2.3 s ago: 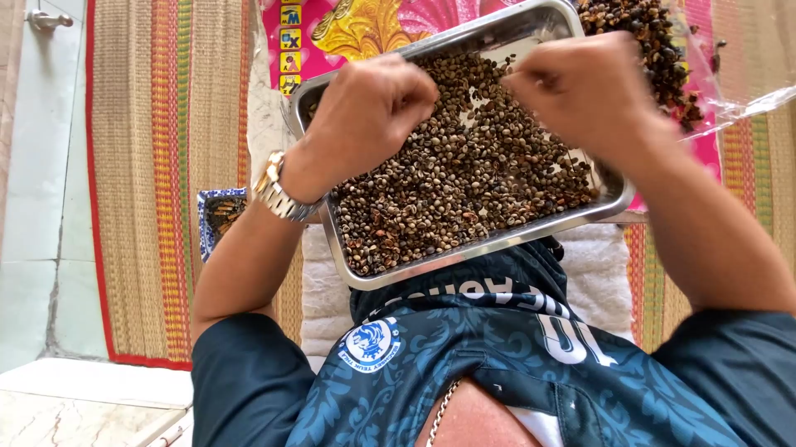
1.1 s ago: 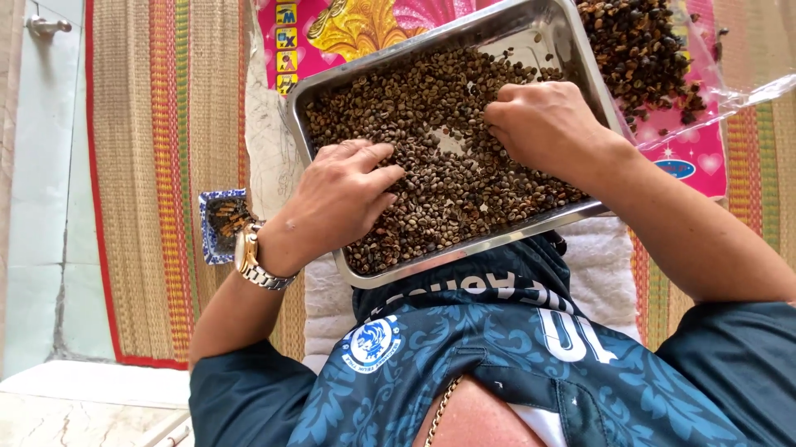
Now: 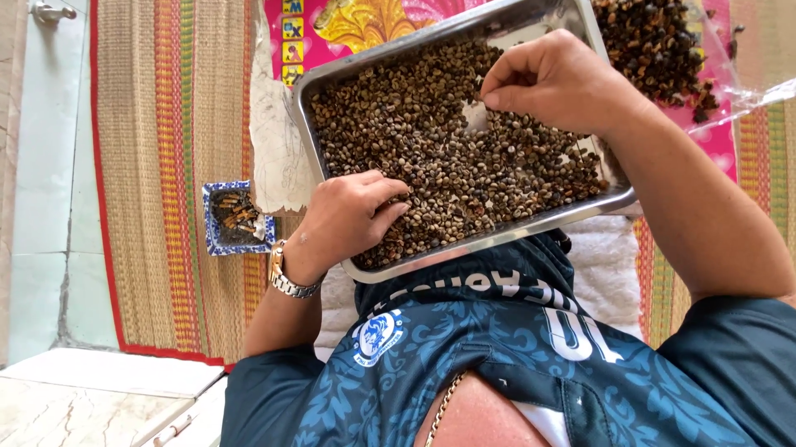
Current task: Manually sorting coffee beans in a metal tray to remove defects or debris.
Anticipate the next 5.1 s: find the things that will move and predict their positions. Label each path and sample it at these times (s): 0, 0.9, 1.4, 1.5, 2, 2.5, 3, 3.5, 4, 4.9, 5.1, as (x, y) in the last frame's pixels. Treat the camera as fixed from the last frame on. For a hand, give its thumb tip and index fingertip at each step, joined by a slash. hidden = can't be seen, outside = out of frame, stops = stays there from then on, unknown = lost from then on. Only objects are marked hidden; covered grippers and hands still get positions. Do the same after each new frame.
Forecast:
right hand: (495, 102)/(485, 98) (485, 114)/(489, 119) (680, 25)/(674, 34) (662, 37)/(672, 29) (449, 198)/(439, 177) (472, 117)/(463, 120) (465, 132)/(467, 128) (457, 128)/(451, 127) (501, 88)/(492, 78) (441, 184)/(435, 173) (448, 154)/(447, 145)

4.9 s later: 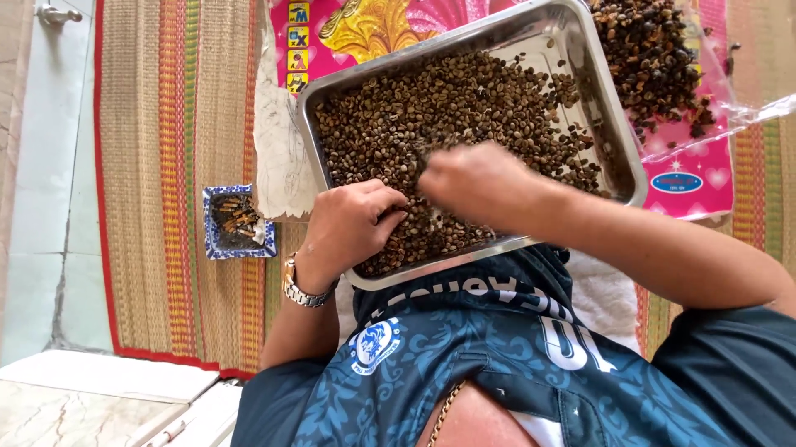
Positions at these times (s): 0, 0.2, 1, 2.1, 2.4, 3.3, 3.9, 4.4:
small bunch of defective coffee beans: hidden hidden (510, 108) (700, 25) hidden hidden hidden hidden
right hand: (444, 191)/(438, 180) (452, 162)/(450, 153) (485, 121)/(478, 118) (658, 32)/(664, 12) (650, 44)/(660, 11) (402, 119)/(391, 104) (447, 116)/(443, 117) (675, 58)/(683, 21)

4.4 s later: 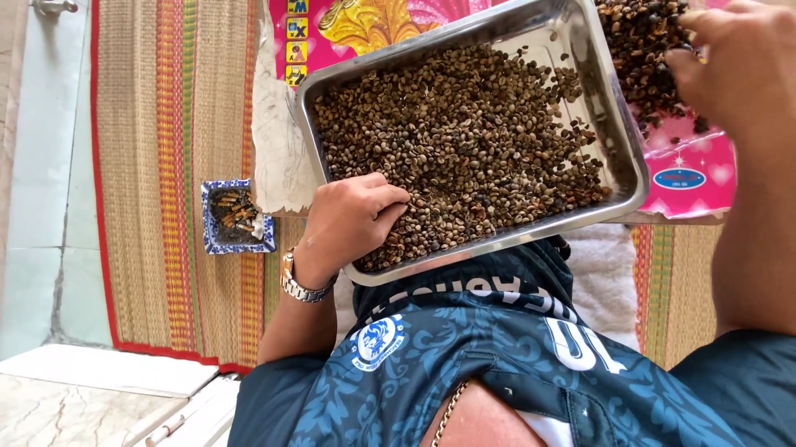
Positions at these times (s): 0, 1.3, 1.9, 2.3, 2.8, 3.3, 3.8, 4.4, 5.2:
right hand: (680, 52)/(689, 15) (679, 4)/outside (537, 49)/(540, 51) (522, 47)/(536, 55) (597, 15)/(613, 24) (529, 109)/(529, 94) (466, 153)/(459, 153) (446, 67)/(452, 71) (485, 135)/(473, 116)

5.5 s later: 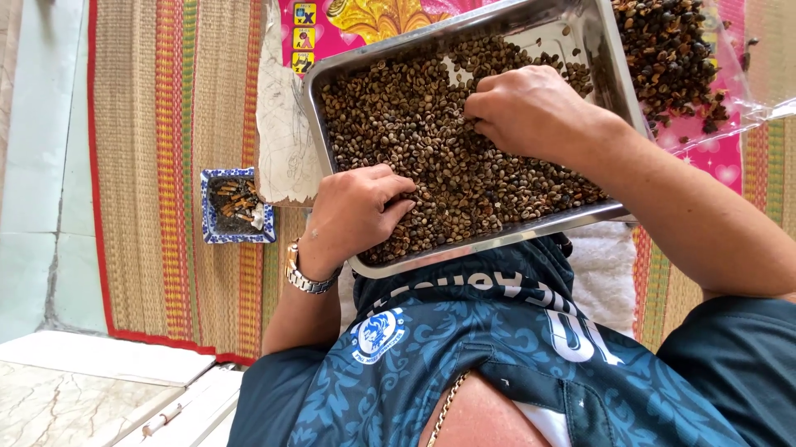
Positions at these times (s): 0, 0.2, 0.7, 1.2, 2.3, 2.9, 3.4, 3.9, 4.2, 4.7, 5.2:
left hand: (404, 201)/(408, 188) (404, 199)/(408, 188) (405, 198)/(409, 188) (406, 202)/(410, 193) (376, 123)/(381, 131) (399, 121)/(392, 136) (438, 96)/(442, 107) (455, 112)/(470, 108) (465, 135)/(473, 125) (448, 137)/(472, 114) (395, 121)/(405, 98)
right hand: (478, 121)/(477, 116) (490, 108)/(478, 103) (503, 124)/(494, 123) (526, 85)/(524, 85) (492, 177)/(492, 154) (485, 163)/(483, 148) (481, 166)/(478, 153) (492, 155)/(491, 127) (477, 141)/(482, 119) (474, 126)/(468, 114) (633, 14)/(644, 69)

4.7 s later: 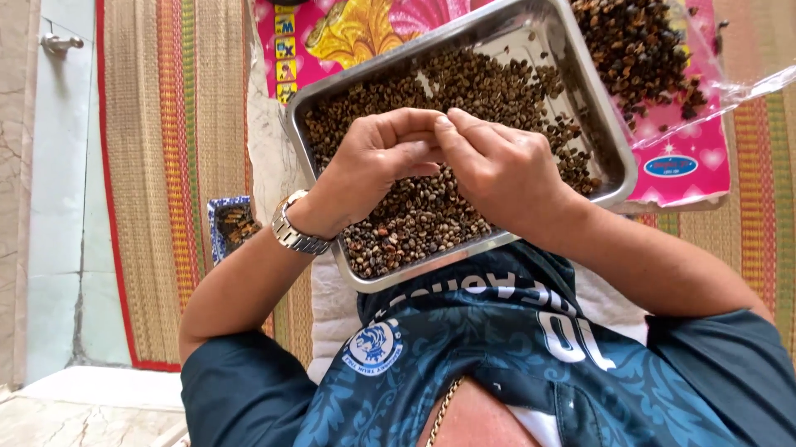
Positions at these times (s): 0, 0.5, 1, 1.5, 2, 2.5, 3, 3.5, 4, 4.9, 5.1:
left hand: (424, 146)/(446, 122) (373, 135)/(380, 112) (391, 178)/(395, 179) (382, 131)/(389, 123) (382, 153)/(391, 139) (380, 163)/(381, 150) (381, 176)/(388, 172) (399, 193)/(397, 198) (397, 215)/(398, 195) (400, 193)/(400, 181) (393, 189)/(405, 171)
right hand: (448, 133)/(441, 122) (597, 10)/(614, 63) (493, 125)/(489, 116) (462, 139)/(458, 139) (475, 99)/(462, 94) (450, 96)/(456, 101) (596, 49)/(589, 34) (501, 129)/(491, 125) (465, 144)/(464, 142) (446, 196)/(442, 173) (454, 180)/(450, 160)

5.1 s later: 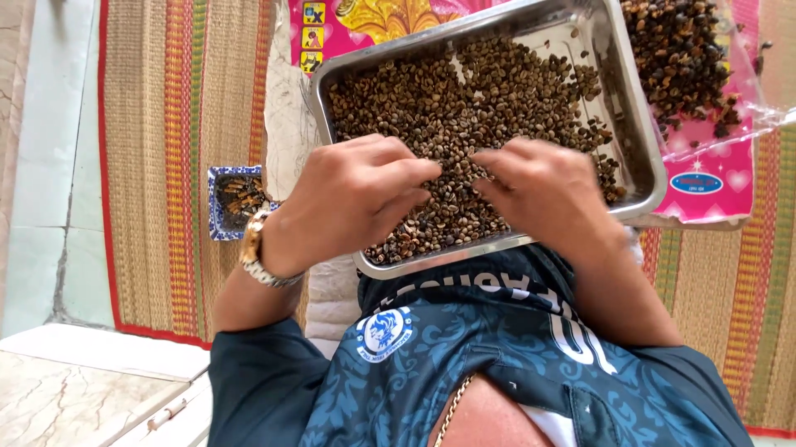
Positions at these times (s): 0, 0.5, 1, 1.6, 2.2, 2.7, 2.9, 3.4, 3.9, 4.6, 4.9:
left hand: (422, 187)/(437, 170) (415, 156)/(410, 164) (403, 156)/(393, 161) (393, 172)/(402, 168) (438, 156)/(430, 157) (443, 136)/(438, 156) (473, 159)/(470, 172) (472, 165)/(466, 174) (439, 146)/(441, 149) (450, 163)/(454, 177) (470, 148)/(480, 158)
right hand: (479, 182)/(477, 161) (494, 190)/(490, 171) (488, 160)/(488, 156) (690, 73)/(696, 56) (515, 172)/(512, 152) (522, 177)/(516, 160) (526, 175)/(521, 160) (518, 192)/(514, 181) (496, 183)/(509, 190) (496, 185)/(494, 180) (536, 172)/(529, 156)

